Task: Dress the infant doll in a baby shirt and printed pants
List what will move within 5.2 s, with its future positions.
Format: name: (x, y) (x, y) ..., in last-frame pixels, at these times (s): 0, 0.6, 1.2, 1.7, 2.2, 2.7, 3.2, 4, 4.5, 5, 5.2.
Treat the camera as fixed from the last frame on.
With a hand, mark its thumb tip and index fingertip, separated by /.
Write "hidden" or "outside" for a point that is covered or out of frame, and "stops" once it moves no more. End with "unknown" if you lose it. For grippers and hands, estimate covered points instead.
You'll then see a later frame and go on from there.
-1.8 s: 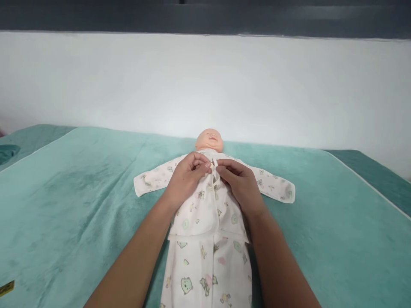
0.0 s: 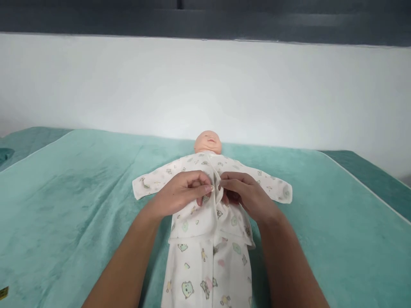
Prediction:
white printed baby shirt: (211, 195) (214, 194) (214, 194) (213, 194) (212, 201) (209, 224) (215, 261) (210, 200) (212, 205) (219, 255) (219, 255)
left hand: (214, 188)/(210, 195) (215, 187)/(209, 194) (212, 189)/(208, 194) (210, 189)/(206, 193) (206, 208)/(207, 207) (182, 250)/(193, 240) (163, 253)/(169, 263) (126, 186)/(135, 171) (121, 203)/(128, 182) (156, 304)/(172, 266) outside
right hand: (219, 183)/(225, 196) (217, 181)/(219, 195) (209, 195)/(215, 189) (213, 190)/(215, 188) (217, 196)/(220, 201) (223, 234)/(217, 231) (222, 262)/(231, 278) (289, 191)/(282, 182) (276, 218)/(269, 202) outside/(247, 273) outside

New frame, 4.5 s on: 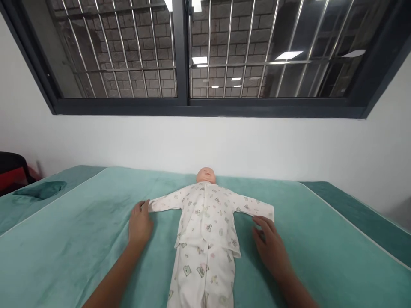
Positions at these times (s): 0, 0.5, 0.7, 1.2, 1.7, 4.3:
white printed baby pants: (203, 277) (203, 277) (203, 277) (209, 297) (203, 306) (203, 306)
left hand: (143, 217)/(149, 203) (168, 282)/(178, 259) outside outside outside (138, 291)/(147, 271)
right hand: (254, 229)/(250, 218) (234, 296)/(230, 264) outside outside outside unknown

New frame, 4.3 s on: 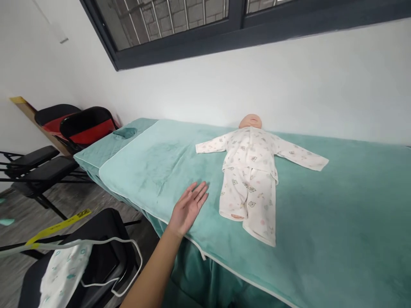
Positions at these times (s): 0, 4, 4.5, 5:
white baby clothes with teal print: (64, 272) (64, 275) (108, 267) (175, 255)
left hand: (193, 194)/(197, 186) (72, 264)/(60, 263) unknown

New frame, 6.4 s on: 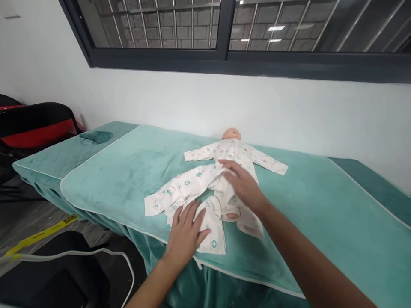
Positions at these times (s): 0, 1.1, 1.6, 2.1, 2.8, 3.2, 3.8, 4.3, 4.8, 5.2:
white printed baby pants: (240, 210) (240, 210) (240, 210) (239, 200) (236, 199) (236, 200) (235, 201) (233, 201) stops
white baby clothes with teal print: (189, 204) hidden (318, 217) (324, 218) (323, 217) (323, 216) (323, 217) (321, 217) (321, 216) (324, 223)
left hand: (206, 226)/(206, 214) (204, 202)/(205, 198) (204, 203)/(206, 197) (234, 223)/(235, 206) (219, 219)/(229, 214) (220, 220)/(232, 213) (224, 217)/(229, 212) (221, 215)/(226, 210) (242, 229)/(256, 219) (229, 182)/(239, 178)

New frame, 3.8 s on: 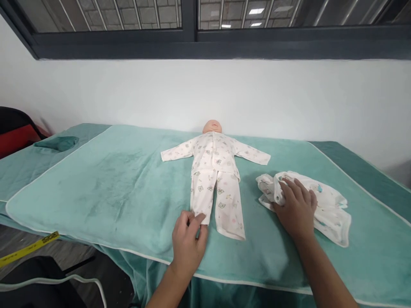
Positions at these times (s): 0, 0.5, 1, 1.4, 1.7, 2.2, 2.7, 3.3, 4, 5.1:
left hand: (200, 223)/(205, 218) (197, 222)/(202, 215) (219, 236)/(233, 223) (203, 184)/(213, 179) (206, 136)/(210, 131) (208, 136)/(217, 130) (208, 135)/(214, 133) (207, 136)/(214, 131) (209, 137)/(217, 135) (215, 138)/(217, 138)
right hand: (276, 198)/(278, 184) (276, 199)/(278, 183) (276, 198)/(278, 184) (253, 190)/(251, 176) (213, 134)/(217, 132) (213, 134)/(215, 136) (214, 136)/(213, 137) (217, 135)/(216, 136) (221, 131)/(220, 133) (220, 129)/(220, 130)

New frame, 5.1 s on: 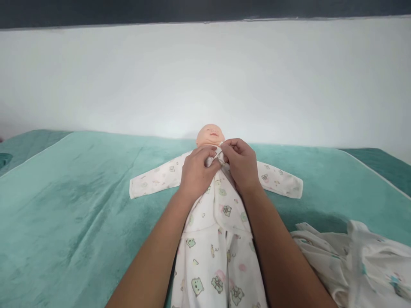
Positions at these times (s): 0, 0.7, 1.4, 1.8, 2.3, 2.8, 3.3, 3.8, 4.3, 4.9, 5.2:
white printed baby shirt: (216, 188) (215, 189) (216, 189) (218, 189) (211, 197) (209, 196) (212, 196) stops
left hand: (215, 162)/(219, 163) (216, 164)/(218, 160) (217, 161)/(216, 162) (216, 167)/(223, 166) (221, 196)/(218, 195) (221, 194)/(215, 191) (218, 192)/(219, 189) (222, 192)/(218, 190) (213, 191)/(219, 189) (217, 193)/(217, 190) (220, 196)/(222, 189)
right hand: (223, 148)/(224, 149) (224, 148)/(224, 151) (223, 149)/(223, 151) (232, 144)/(233, 148) (232, 184)/(233, 184) (228, 195)/(217, 192) (228, 194)/(216, 189) (225, 195)/(217, 189) (225, 194)/(216, 191) (223, 192)/(218, 192) (223, 191)/(224, 195)

